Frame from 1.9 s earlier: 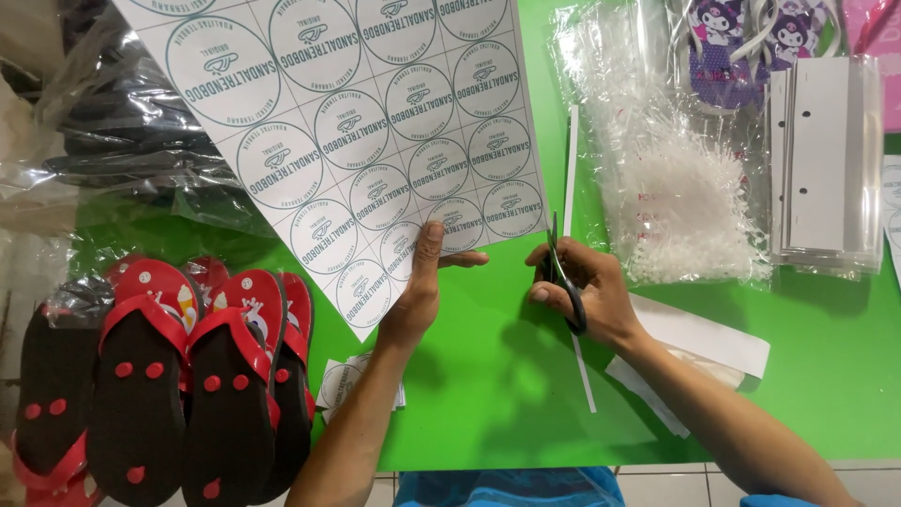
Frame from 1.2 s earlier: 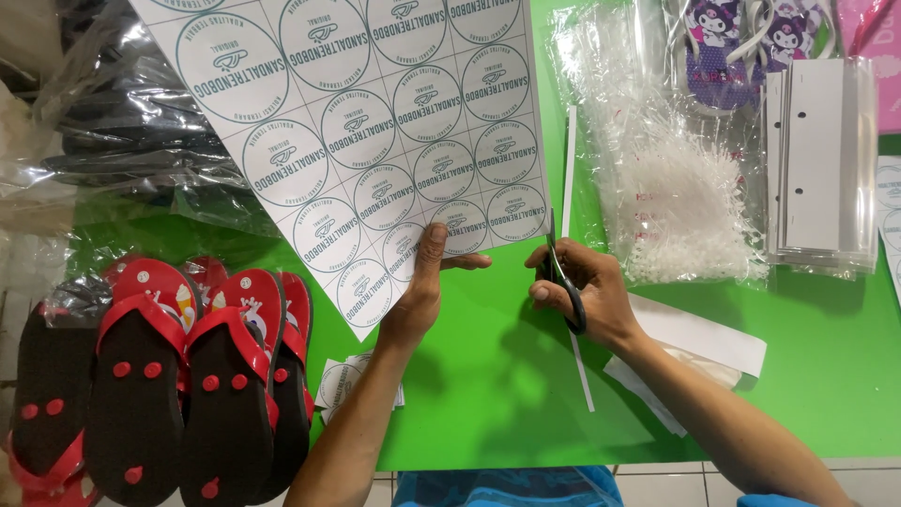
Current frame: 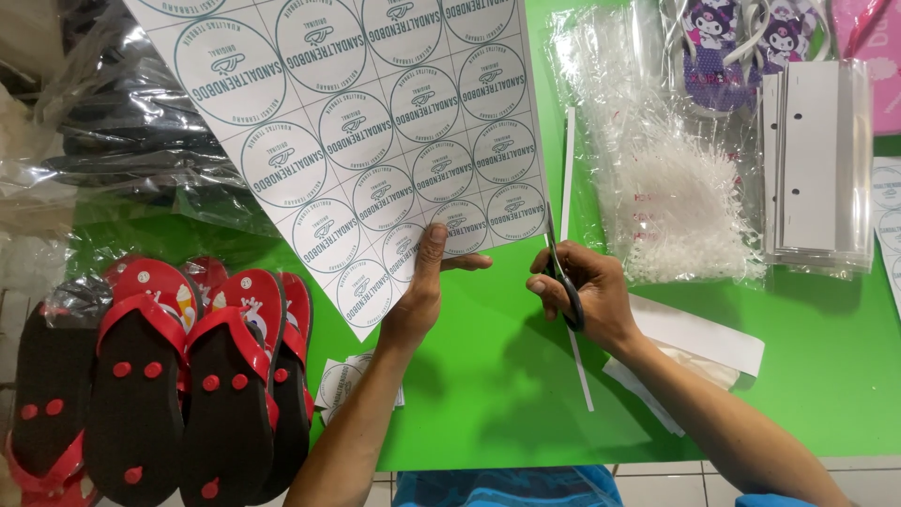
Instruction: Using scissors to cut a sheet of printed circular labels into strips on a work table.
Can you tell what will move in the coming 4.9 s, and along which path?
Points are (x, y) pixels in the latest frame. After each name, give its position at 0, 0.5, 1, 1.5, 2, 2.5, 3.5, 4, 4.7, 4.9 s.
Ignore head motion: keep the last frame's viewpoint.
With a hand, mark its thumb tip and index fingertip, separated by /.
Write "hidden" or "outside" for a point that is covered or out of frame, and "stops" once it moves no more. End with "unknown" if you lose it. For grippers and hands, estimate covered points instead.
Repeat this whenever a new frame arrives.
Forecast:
sheet of printed circular labels: (374, 127) (374, 126) (383, 127) (394, 128) (403, 129) (417, 130) (426, 132) (437, 133) (449, 134) (450, 132)
black-handled scissors: (558, 269) (557, 268) (560, 265) (563, 263) (567, 262) (575, 259) (580, 257) (589, 254) (595, 251) (595, 250)
left hand: (443, 244)/(461, 245) (444, 250)/(460, 247) (452, 246)/(470, 244) (456, 246)/(476, 246) (460, 248)/(482, 248) (467, 239)/(492, 240) (478, 246)/(503, 251) (483, 245)/(512, 254) (491, 248)/(518, 261) (492, 249)/(519, 259)
right hand: (528, 281)/(534, 270) (526, 282)/(536, 276) (531, 278)/(539, 274) (533, 276)/(540, 272) (535, 272)/(545, 270) (546, 269)/(550, 262) (549, 268)/(553, 259) (558, 263)/(561, 255) stops

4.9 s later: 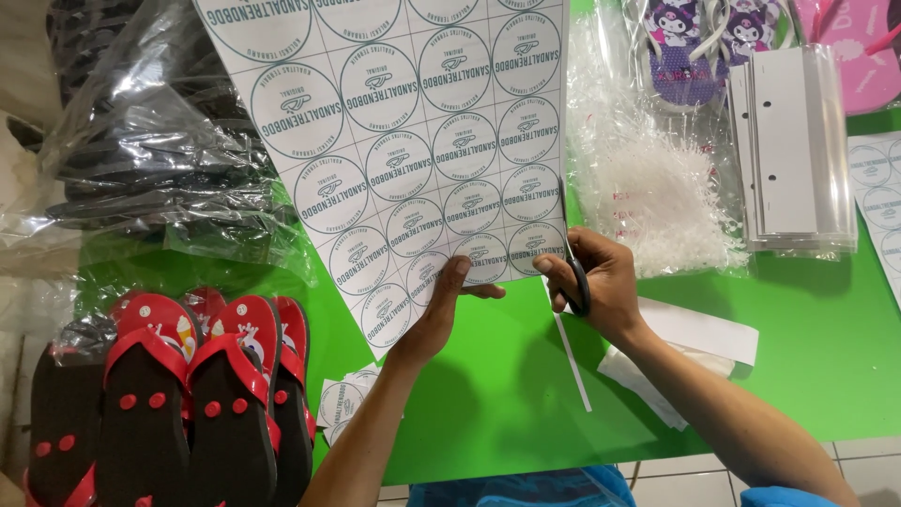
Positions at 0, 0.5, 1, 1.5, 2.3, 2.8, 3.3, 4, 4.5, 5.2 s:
sheet of printed circular labels: (417, 149) (426, 151) (433, 151) (433, 152) (453, 155) (454, 155) (461, 157) (470, 160) (481, 163) (468, 158)
black-handled scissors: (570, 249) (576, 248) (580, 245) (581, 242) (593, 238) (595, 236) (601, 233) (605, 229) (617, 226) (610, 211)
left hand: (466, 256)/(496, 265) (472, 260)/(499, 271) (474, 258)/(505, 271) (475, 260)/(502, 269) (485, 262)/(514, 273) (485, 265)/(516, 273) (489, 270)/(513, 274) (490, 275)/(515, 284) (496, 276)/(521, 286) (487, 281)/(516, 284)
right hand: (541, 262)/(545, 257) (545, 257)/(550, 252) (548, 255)/(553, 251) (551, 253)/(555, 247) (561, 245)/(566, 241) (561, 244)/(565, 240) (561, 239)/(569, 236) (565, 239)/(571, 234) (580, 234)/(585, 234) (567, 213)/(574, 216)

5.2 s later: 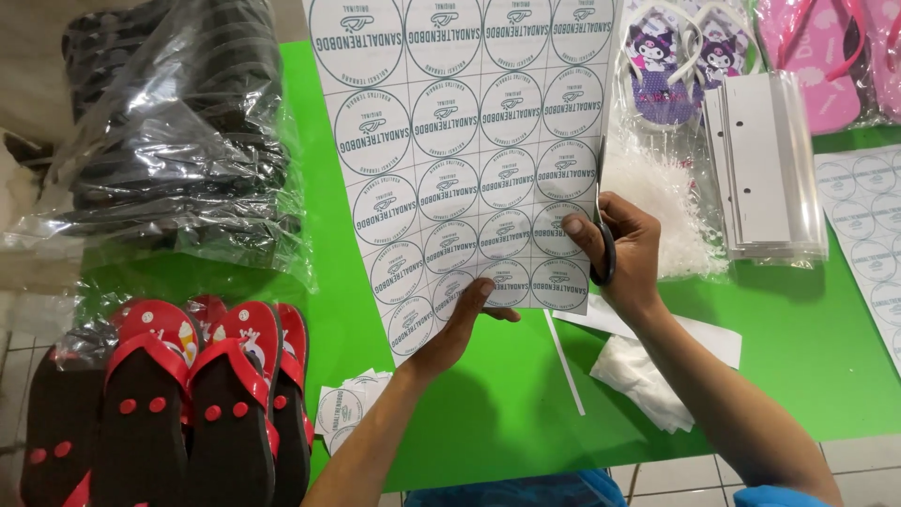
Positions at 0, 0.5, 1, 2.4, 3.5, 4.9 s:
sheet of printed circular labels: (467, 165) (432, 157) (431, 159) (450, 161) (468, 166) (482, 167)
black-handled scissors: (598, 214) (579, 198) (584, 188) (600, 181) (615, 174) (628, 167)
left hand: (486, 279)/(513, 283) (468, 270)/(498, 273) (464, 267)/(494, 269) (476, 274)/(504, 272) (481, 276)/(508, 281) (485, 278)/(513, 286)
right hand: (559, 216)/(565, 219) (533, 206)/(544, 207) (537, 196)/(548, 192) (554, 188)/(563, 189) (575, 181)/(582, 185) (591, 174)/(597, 179)

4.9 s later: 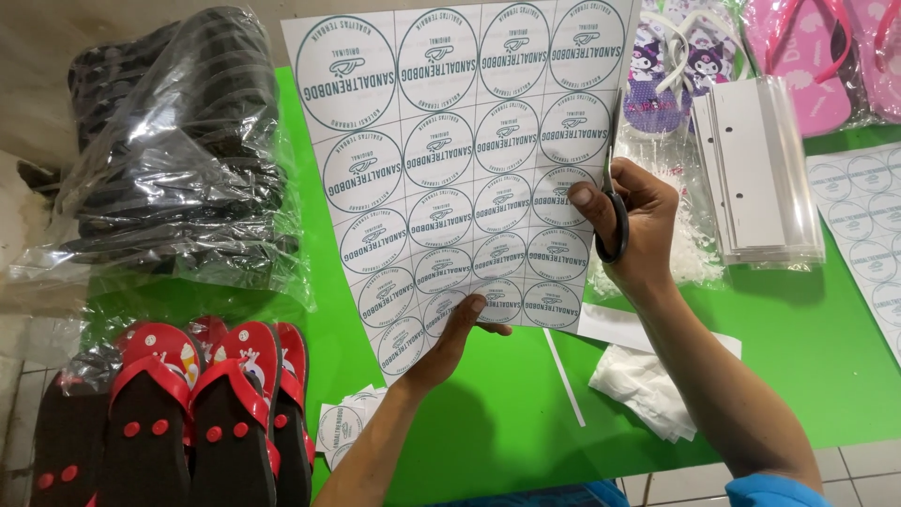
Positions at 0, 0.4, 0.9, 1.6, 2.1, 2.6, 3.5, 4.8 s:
sheet of printed circular labels: (467, 184) (468, 185) (477, 189) (486, 192) (495, 195) (502, 197) (509, 201) (521, 205)
black-handled scissors: (610, 180) (610, 179) (620, 178) (629, 174) (639, 171) (646, 169) (659, 165) (675, 159)
left hand: (473, 293)/(502, 300) (472, 293)/(501, 300) (480, 298)/(506, 300) (482, 297)/(508, 305) (486, 302)/(510, 304) (485, 304)/(512, 306) (495, 306)/(510, 301) (499, 310)/(502, 287)
right hand: (573, 188)/(580, 192) (571, 188)/(575, 190) (584, 181)/(587, 185) (595, 177)/(599, 184) (607, 175)/(609, 178) (614, 169)/(615, 175) (630, 166)/(625, 172) (642, 155)/(641, 168)

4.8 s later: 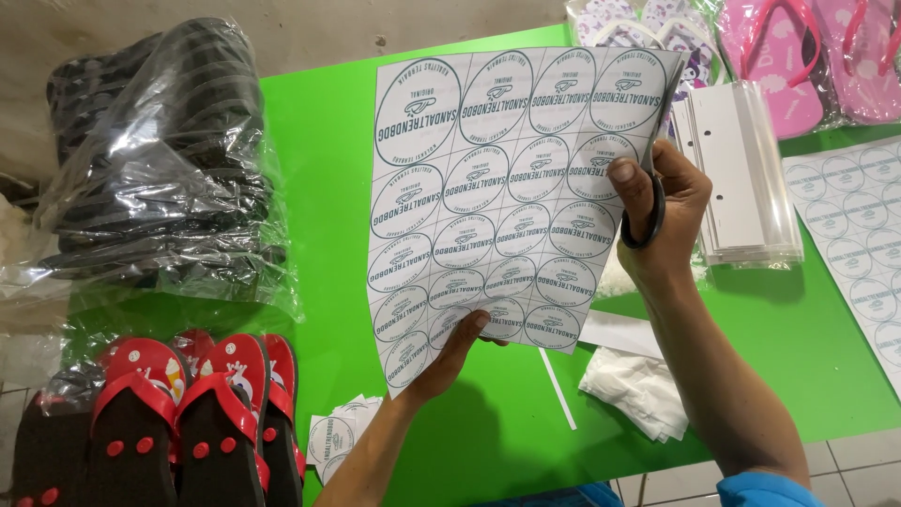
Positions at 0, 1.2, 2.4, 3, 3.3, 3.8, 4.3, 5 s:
sheet of printed circular labels: (503, 208) (505, 210) (441, 163) (442, 153) (448, 155) (448, 156) (450, 160) (447, 214)
black-handled scissors: (650, 161) (654, 157) (585, 175) (586, 168) (588, 165) (590, 167) (595, 168) (658, 144)
left hand: (483, 313)/(487, 290) (481, 311)/(484, 293) (423, 295)/(453, 301) (396, 292)/(434, 285) (404, 293)/(439, 288) (406, 295)/(437, 283) (412, 298)/(439, 290) (357, 303)/(351, 279)
right hand: (619, 157)/(619, 170) (617, 153)/(621, 162) (534, 203)/(553, 178) (539, 195)/(554, 165) (540, 194)/(555, 166) (542, 196)/(557, 169) (549, 195)/(566, 172) (606, 171)/(615, 147)

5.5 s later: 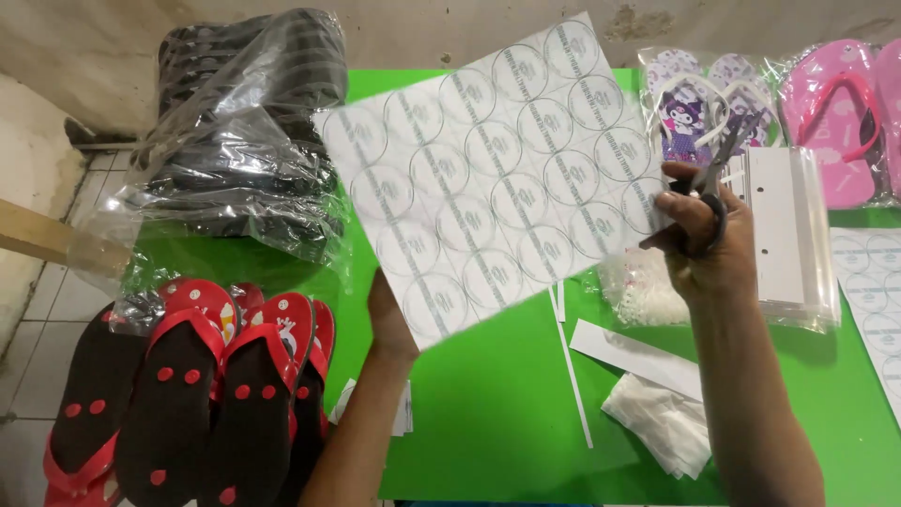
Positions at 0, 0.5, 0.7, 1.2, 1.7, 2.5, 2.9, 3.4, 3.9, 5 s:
sheet of printed circular labels: (490, 180) (457, 219) (462, 199) (467, 222) (465, 227) (399, 211) (414, 213) stops
black-handled scissors: (711, 186) (611, 236) (608, 247) (592, 250) (585, 253) (532, 313) (535, 308) stops
left hand: (402, 260)/(431, 226) (488, 283)/(505, 273) (474, 282)/(475, 263) (468, 257)/(489, 278) (492, 268)/(504, 289) (479, 268)/(500, 265) (500, 272)/(516, 281) (500, 271)/(509, 272) (499, 270)/(514, 273) (496, 277)/(511, 274)
right hand: (658, 201)/(669, 175) (571, 249)/(585, 219) (572, 259)/(594, 218) (557, 263)/(576, 225) (554, 270)/(567, 223) (510, 334)/(512, 311) (511, 325)/(518, 313) (510, 318)/(519, 310) (511, 320)/(521, 314) (513, 325)/(521, 317)

